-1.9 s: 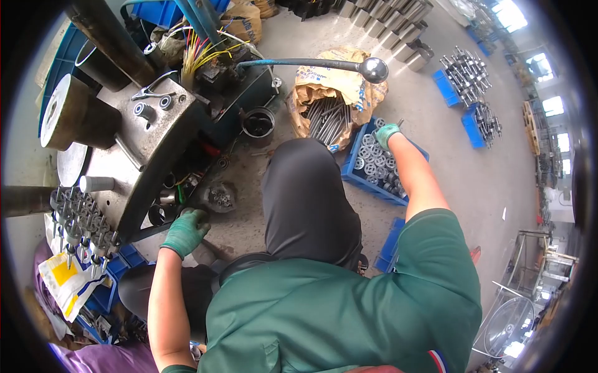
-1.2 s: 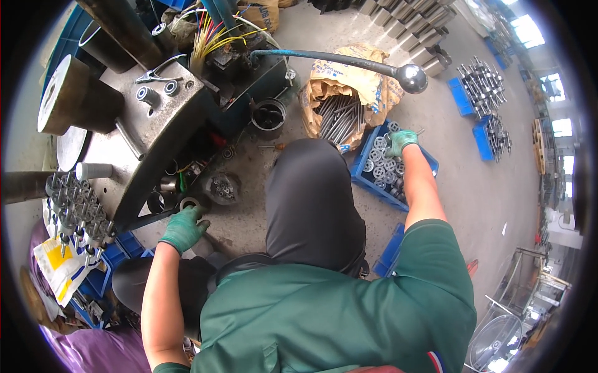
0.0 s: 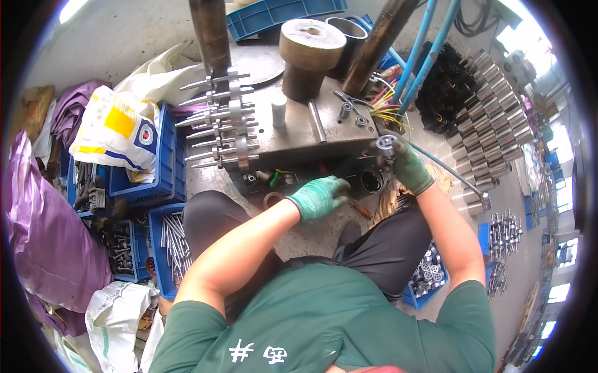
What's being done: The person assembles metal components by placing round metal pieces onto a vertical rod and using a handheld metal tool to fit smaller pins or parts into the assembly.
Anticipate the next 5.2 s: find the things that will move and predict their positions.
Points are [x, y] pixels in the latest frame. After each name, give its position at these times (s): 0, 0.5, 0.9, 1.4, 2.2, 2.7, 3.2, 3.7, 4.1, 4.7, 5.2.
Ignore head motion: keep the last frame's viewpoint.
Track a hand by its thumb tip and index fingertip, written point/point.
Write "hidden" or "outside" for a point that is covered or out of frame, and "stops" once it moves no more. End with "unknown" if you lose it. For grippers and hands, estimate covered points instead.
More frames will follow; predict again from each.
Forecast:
blue press lever with ball knob: [448, 169] [448, 169] [448, 169] [448, 169] [448, 169] [450, 151] [442, 127] [440, 150] [430, 159] [426, 173] [427, 173]
round slotted metal rotor: [386, 144] [345, 100] [346, 30] [318, 26] [321, 30] stops
thin steel shaft: [383, 164] [347, 159] [335, 167] [338, 160] [328, 165] [331, 69] [300, 15] [304, 16] [307, 7] [314, 8] [315, 10]
long steel pressing rod: [317, 121] [317, 121] [317, 121] [317, 121] [329, 118] [279, 21] outside outside outside outside outside
small metal collar ring: hidden [347, 156] [333, 160] [333, 146] [328, 151] [312, 76] outside outside outside outside outside
left hand: [345, 200]/[346, 185] [350, 184]/[356, 176] [346, 185]/[348, 181] [340, 159]/[342, 160] [330, 167]/[328, 158] [330, 59]/[319, 32] outside [310, 3]/outside [313, 8]/[308, 4] [321, 9]/[314, 9] [322, 8]/[316, 9]
right hand: [394, 145]/[380, 133] [347, 115]/[351, 85] [344, 41]/[353, 21] [319, 34]/[326, 20] [449, 160]/[448, 147] [476, 136]/[488, 120] [474, 86]/[473, 80] [470, 141]/[472, 134] [454, 190]/[449, 175] [441, 217]/[441, 218] [443, 216]/[444, 214]

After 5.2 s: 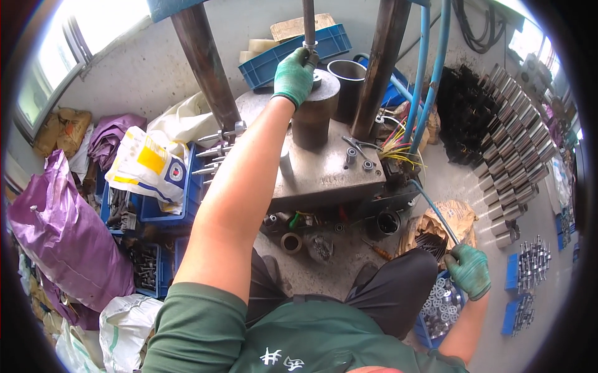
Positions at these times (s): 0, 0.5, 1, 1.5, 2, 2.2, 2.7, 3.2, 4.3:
blue press lever with ball knob: [437, 213] [452, 192] [455, 192] [440, 211] [439, 213] [438, 212] [440, 209] [441, 209] [457, 162]
round slotted metal rotor: [316, 80] [316, 80] [316, 80] [316, 80] [316, 80] [316, 80] [316, 80] [316, 80] [322, 135]
thin steel shaft: [311, 58] [312, 61] [312, 61] [310, 60] [309, 70] [310, 72] [310, 72] [311, 72] hidden
long steel pressing rod: [309, 21] [311, 28] [310, 31] [309, 30] [307, 33] [308, 34] [308, 36] [310, 36] [331, 85]
left hand: [317, 56]/[313, 56] [318, 56]/[316, 58] [317, 57]/[316, 58] [317, 58]/[315, 59] [313, 52]/[312, 56] [313, 53]/[312, 54] [313, 55]/[313, 59] [314, 57]/[314, 61] [330, 97]/[329, 83]
right hand: [450, 258]/[452, 256] [486, 182]/[489, 169] [489, 181]/[490, 161] [453, 257]/[452, 254] [454, 259]/[454, 255] [453, 259]/[455, 256] [456, 254]/[453, 247] [459, 251]/[455, 245] [488, 114]/[490, 113]

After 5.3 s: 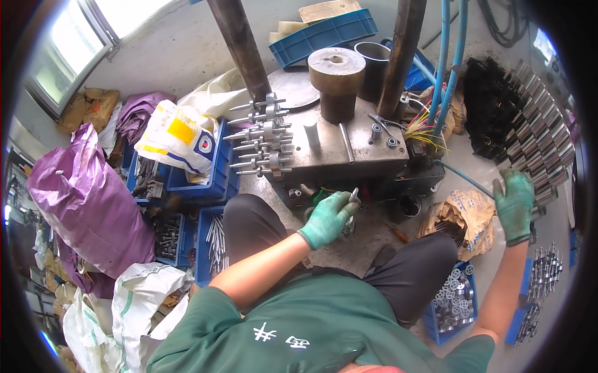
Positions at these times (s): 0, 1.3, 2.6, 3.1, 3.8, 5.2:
blue press lever with ball knob: [469, 179] [475, 193] stops
thin steel shaft: hidden hidden [188, 238] [356, 162] [370, 179] [447, 218]
small metal collar ring: hidden hidden hidden [375, 140] [373, 153] hidden
left hand: [353, 203]/[356, 201] [209, 245]/[207, 245] [192, 244]/[197, 243] [353, 184]/[363, 168] [368, 202]/[373, 189] [352, 224]/[358, 213]
right hand: [500, 180]/[503, 171] [401, 154]/[394, 136] [386, 133]/[386, 126] [378, 145]/[376, 132] [383, 147]/[373, 144] [446, 230]/[447, 224]

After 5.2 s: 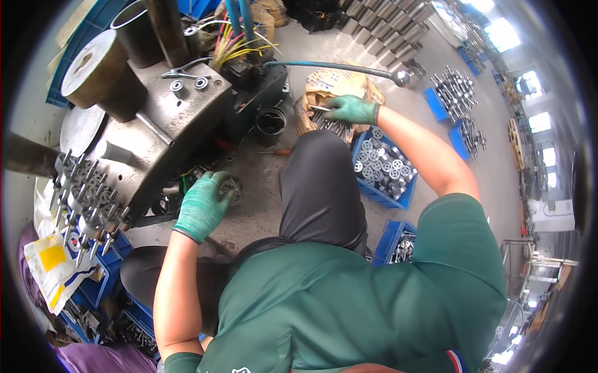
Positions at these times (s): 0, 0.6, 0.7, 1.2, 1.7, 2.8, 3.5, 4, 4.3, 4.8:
round slotted metal rotor: hidden hidden hidden hidden hidden hidden hidden hidden [411, 175] [228, 178]
bunch of three slotted metal rotors: hidden hidden hidden hidden hidden hidden hidden [373, 178] [399, 176] [194, 211]
left hand: [228, 194]/[225, 177] [225, 216]/[222, 200] [224, 217]/[221, 201] [222, 215]/[220, 206] [219, 217]/[216, 204] [222, 216]/[220, 207] [224, 214]/[222, 206] [223, 217]/[222, 207] [241, 213]/[242, 195] [195, 170]/[205, 150]
right hand: [328, 120]/[326, 114] [385, 162]/[384, 159] [382, 160]/[381, 158] [367, 155]/[366, 152] [364, 151]/[366, 148] [376, 155]/[370, 162] [363, 171]/[366, 165] [373, 171]/[373, 171] [406, 178]/[405, 164] [232, 197]/[217, 167]

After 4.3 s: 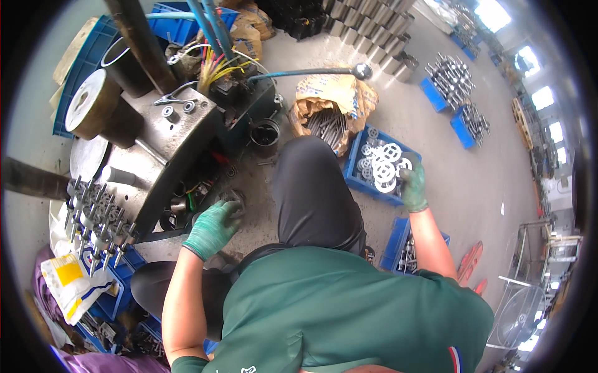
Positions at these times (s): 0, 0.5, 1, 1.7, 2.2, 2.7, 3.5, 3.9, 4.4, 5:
blue press lever with ball knob: [310, 71] [310, 71] [310, 71] [310, 71] [310, 71] [310, 71] [310, 71] [310, 71] [310, 71] [296, 72]
long steel pressing rod: [151, 151] [151, 151] [151, 151] [151, 151] [151, 151] [151, 151] [151, 151] [151, 151] [150, 151] [106, 126]
thin steel shaft: hidden hidden hidden [224, 191] [217, 194] [198, 167] [210, 166] [205, 160] [200, 160] [126, 126]
round slotted metal rotor: [404, 168] [214, 191] [211, 205] [199, 154] [194, 161] [171, 155] [83, 82] [87, 84] [84, 94] [84, 94]
bunch of three slotted metal rotors: [385, 170] [192, 211] [201, 235] [171, 199] stops
small metal collar ring: hidden hidden hidden [215, 170] [207, 176] [205, 170] [203, 162] [188, 152] [185, 151] [108, 125]
left hand: [237, 222]/[237, 206] [186, 186]/[197, 167] [193, 198]/[208, 191] [164, 199]/[169, 192] [197, 203]/[201, 195] [216, 173]/[214, 162] [220, 168]/[225, 166] [205, 158]/[211, 156] [202, 158]/[205, 155] [137, 152]/[115, 137]
right hand: [398, 171]/[396, 157] [220, 207]/[205, 181] [212, 214]/[206, 199] [201, 133]/[197, 154] [200, 161]/[190, 151] [173, 165]/[172, 138] [88, 92]/[90, 60] [90, 90]/[92, 66] [149, 51]/[140, 51] [336, 62]/[326, 51]

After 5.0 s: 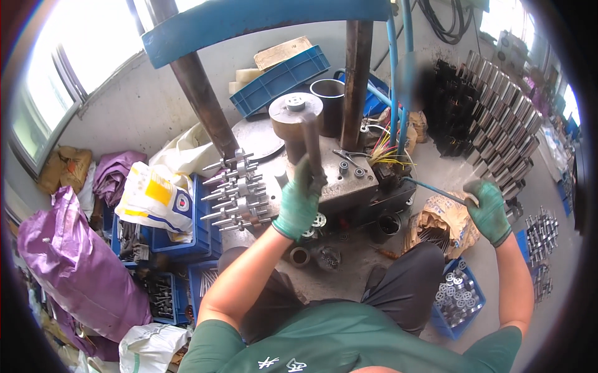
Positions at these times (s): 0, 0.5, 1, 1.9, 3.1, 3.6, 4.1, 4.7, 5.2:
blue press lever with ball knob: [441, 191] [436, 154] [437, 158] [431, 203] [433, 202] [442, 159] [431, 205] [431, 204] [432, 200]
long steel pressing rod: [312, 145] [230, 64] [269, 42] [279, 42] [287, 51] [286, 54] [286, 58] [287, 63] [288, 65]
thin steel shaft: [312, 152] [280, 92] [288, 90] [288, 86] [295, 88] stops
small metal collar ring: [299, 139] [261, 80] [281, 68] [286, 71] [293, 76] [291, 75] [291, 75] [292, 80] [292, 83]
left hand: [322, 179]/[310, 156] [270, 81]/[261, 73] [288, 78]/[284, 67] [293, 82]/[284, 66] [297, 83]/[291, 70] [296, 78]/[291, 71] [282, 73]/[292, 74] [284, 78]/[292, 76] [284, 82]/[292, 78]
right hand: [470, 198]/[468, 188] [438, 97]/[452, 79] [449, 107]/[449, 100] [447, 244]/[444, 237] [452, 244]/[447, 237] [467, 108]/[469, 99] [450, 250]/[449, 246] [447, 251]/[450, 249] [456, 240]/[451, 235]

